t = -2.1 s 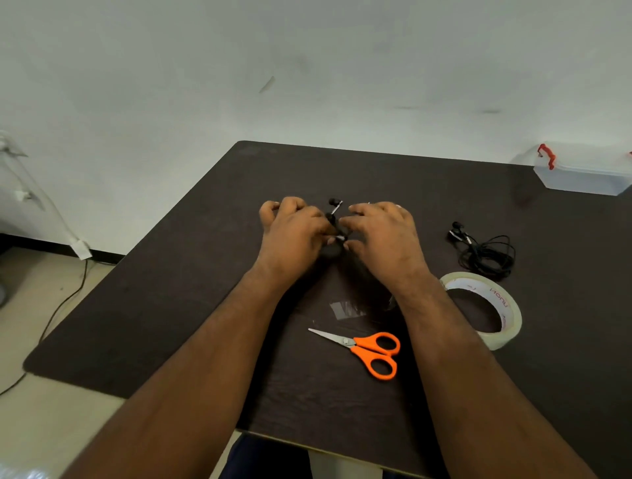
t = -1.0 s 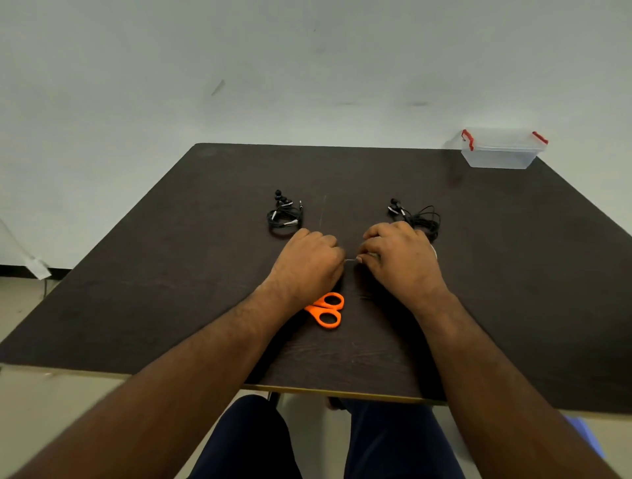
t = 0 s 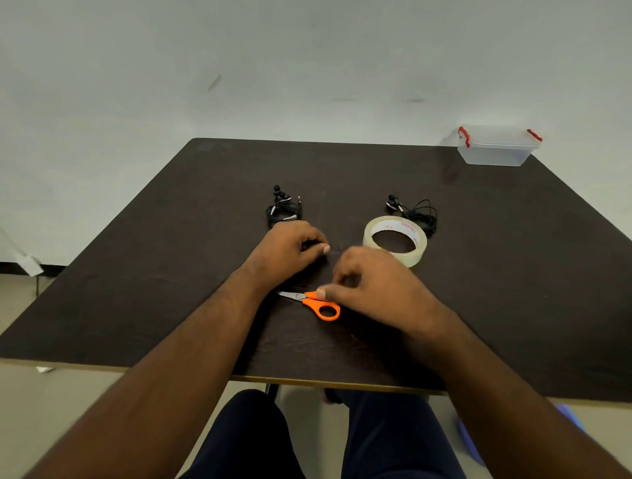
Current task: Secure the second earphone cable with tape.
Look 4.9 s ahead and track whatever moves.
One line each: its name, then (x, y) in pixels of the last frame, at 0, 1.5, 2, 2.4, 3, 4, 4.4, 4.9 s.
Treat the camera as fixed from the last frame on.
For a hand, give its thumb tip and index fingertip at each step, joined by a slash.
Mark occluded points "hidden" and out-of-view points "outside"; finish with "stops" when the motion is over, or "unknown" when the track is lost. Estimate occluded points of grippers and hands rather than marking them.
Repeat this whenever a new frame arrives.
orange-handled scissors: (314, 301) hidden hidden hidden (327, 279) (321, 289) stops
strip of clear tape: (329, 253) (333, 246) (326, 244) (308, 228) (299, 222) (338, 206) (388, 189) (472, 180)
left hand: (325, 248)/(327, 245) (325, 244)/(322, 243) (326, 242)/(324, 239) (310, 221)/(309, 222) (301, 201)/(299, 221) (338, 195)/(339, 199) (380, 176)/(381, 189) (436, 199)/(435, 203)

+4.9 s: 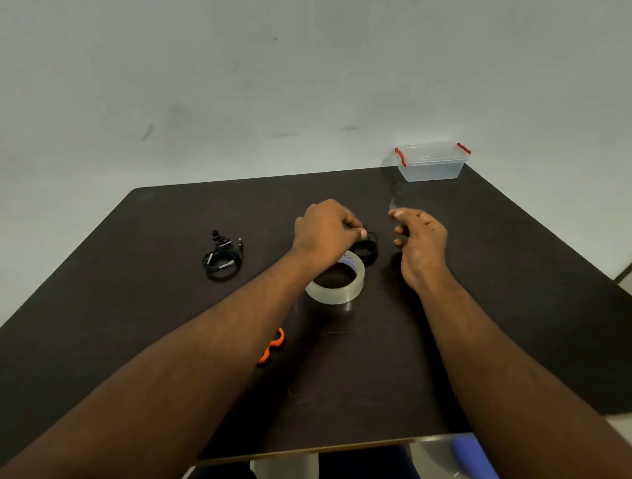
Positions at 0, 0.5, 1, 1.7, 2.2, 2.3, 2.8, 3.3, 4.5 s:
black coiled earphones: (364, 248) (372, 246) (358, 216) (297, 206) (301, 212) (305, 212) (306, 215) (287, 210) (294, 201)
strip of clear tape: (393, 206) (398, 200) (389, 206) (311, 179) (320, 184) (328, 180) (319, 178) (316, 192) (303, 222)
left hand: (366, 228)/(366, 231) (372, 257)/(359, 243) (349, 207)/(350, 214) (285, 193)/(294, 189) (289, 202)/(296, 199) (292, 203)/(303, 197) (297, 217)/(307, 214) (275, 202)/(283, 205) (280, 196)/(288, 204)
right hand: (395, 211)/(394, 209) (397, 208)/(398, 207) (393, 213)/(392, 215) (314, 199)/(315, 199) (321, 204)/(321, 206) (324, 201)/(325, 203) (317, 199)/(319, 200) (321, 205)/(319, 207) (309, 222)/(309, 226)

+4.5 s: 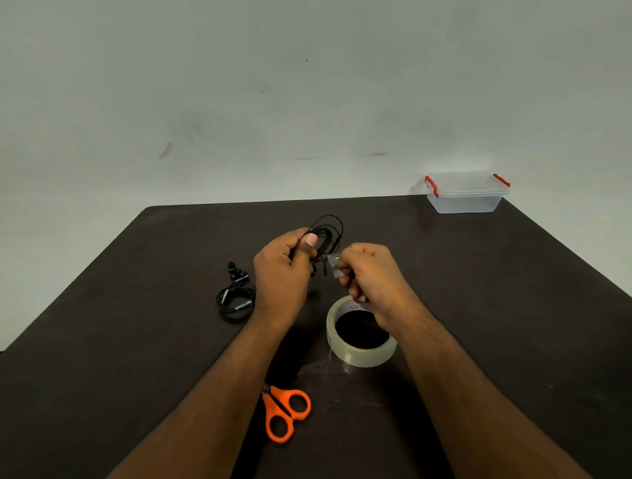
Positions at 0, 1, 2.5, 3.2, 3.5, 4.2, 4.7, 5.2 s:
black coiled earphones: (325, 240) (323, 250) (332, 282) (327, 276) (332, 278) (314, 285) (317, 282) (320, 283)
strip of clear tape: (335, 265) (320, 266) hidden hidden hidden hidden (316, 264) (325, 267)
left hand: (309, 233)/(319, 242) (302, 239)/(311, 252) (326, 268)/(337, 225) (308, 259)/(322, 253) (320, 260)/(322, 262) (303, 264)/(318, 268) (308, 261)/(321, 261) (307, 264)/(328, 261)
right hand: (340, 264)/(342, 271) (324, 270)/(330, 276) (350, 265)/(346, 260) (342, 256)/(339, 249) (346, 251)/(348, 232) (309, 283)/(304, 261) (316, 269)/(336, 248) (314, 270)/(333, 240)

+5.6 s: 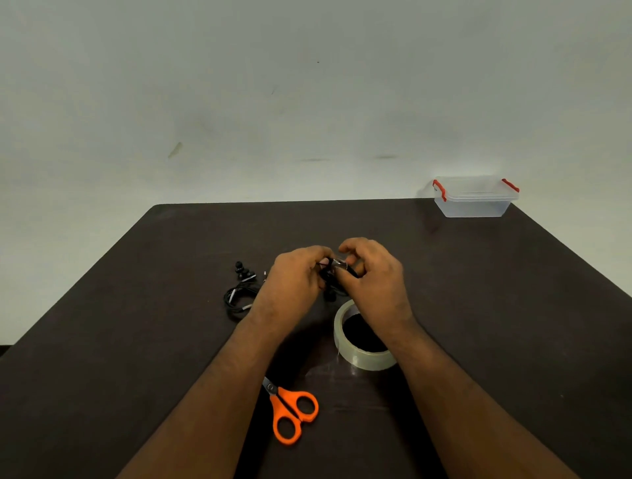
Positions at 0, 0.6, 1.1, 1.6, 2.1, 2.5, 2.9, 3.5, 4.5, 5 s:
black coiled earphones: (333, 278) (346, 276) (337, 278) (345, 279) (343, 279) (349, 277) (325, 286) (335, 281) (359, 260) (337, 256)
strip of clear tape: (339, 263) (351, 252) (336, 250) (347, 259) (346, 259) (351, 260) (324, 259) hidden hidden hidden
left hand: (315, 264)/(335, 259) (341, 261)/(347, 247) (334, 258)/(337, 248) (344, 264)/(339, 245) (342, 262)/(345, 261) (347, 260)/(350, 267) (323, 258)/(326, 269) (330, 251)/(337, 262) (336, 277)/(343, 279) (334, 284)/(327, 272)
right hand: (336, 266)/(339, 252) (351, 253)/(347, 244) (340, 259)/(340, 230) (350, 249)/(349, 231) (356, 245)/(356, 224) (361, 244)/(366, 229) (328, 260)/(337, 240) (343, 254)/(343, 231) (374, 240)/(385, 222) (357, 236)/(352, 218)

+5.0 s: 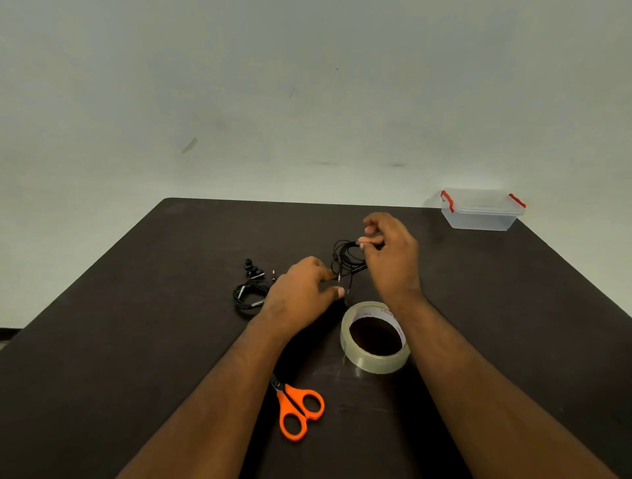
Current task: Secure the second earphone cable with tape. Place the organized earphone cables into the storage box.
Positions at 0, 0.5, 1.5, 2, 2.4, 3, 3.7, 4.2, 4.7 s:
black coiled earphones: (349, 259) (345, 284) stops
clear plastic box with red latches: (481, 214) (481, 214) (481, 214) (481, 214) (482, 213) (385, 418) (372, 462) (374, 457) (374, 457)
clear plastic lid: (483, 201) (483, 201) (483, 201) (483, 201) (485, 198) (396, 419) (380, 475) (390, 457) (485, 320)
left hand: (342, 287)/(335, 274) (317, 274)/(324, 249) (398, 265)/(391, 262) (436, 271)/(431, 226) (432, 267)/(424, 231) outside/(342, 380) outside/(288, 404) outside/(306, 373) (438, 296)/(425, 275)
right hand: (367, 241)/(363, 223) (349, 263)/(346, 264) (416, 272)/(414, 271) (469, 222)/(467, 194) (473, 217)/(463, 197) outside/(326, 387) outside/(389, 423) outside/(397, 391) (513, 276)/(528, 310)

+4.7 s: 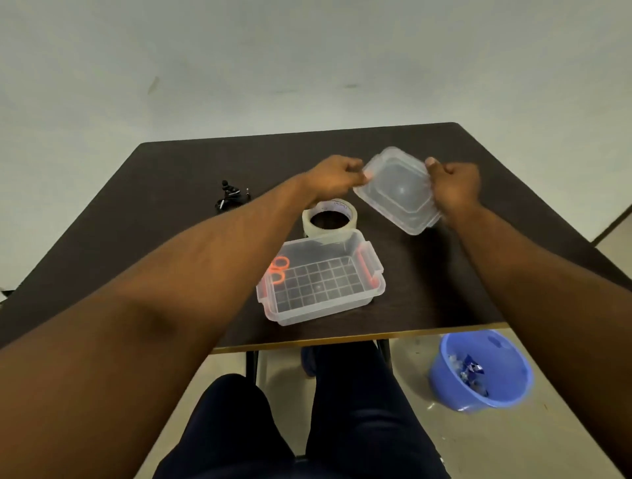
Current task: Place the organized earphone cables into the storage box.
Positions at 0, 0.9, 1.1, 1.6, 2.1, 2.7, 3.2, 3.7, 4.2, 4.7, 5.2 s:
black coiled earphones with silver parts: (233, 200) (236, 206) (235, 205) (251, 175) (294, 204) (296, 270) stops
black coiled earphones: (304, 187) (304, 190) (301, 190) (301, 144) (327, 146) (335, 263) stops
clear plastic lid: (401, 190) (404, 209) (404, 209) (404, 209) (404, 209) (404, 209) (396, 194) (388, 179) (316, 216) (318, 268) (318, 266)
left hand: (369, 178)/(363, 168) (233, 196)/(234, 187) (229, 205)/(230, 183) (232, 174)/(236, 168) (284, 186)/(299, 174) (296, 248)/(320, 230) (300, 217)/(319, 209) (290, 204)/(297, 187) (266, 187)/(254, 222) (272, 256)/(251, 277) (273, 261)/(258, 295)
right hand: (429, 159)/(436, 182) (312, 179)/(305, 176) (308, 176)/(305, 174) (307, 120)/(300, 124) (325, 106)/(311, 105) (323, 242)/(315, 240) (353, 215)/(349, 212) (419, 183)/(409, 182) (317, 164)/(339, 179) (305, 227)/(318, 238) (315, 221)/(347, 229)

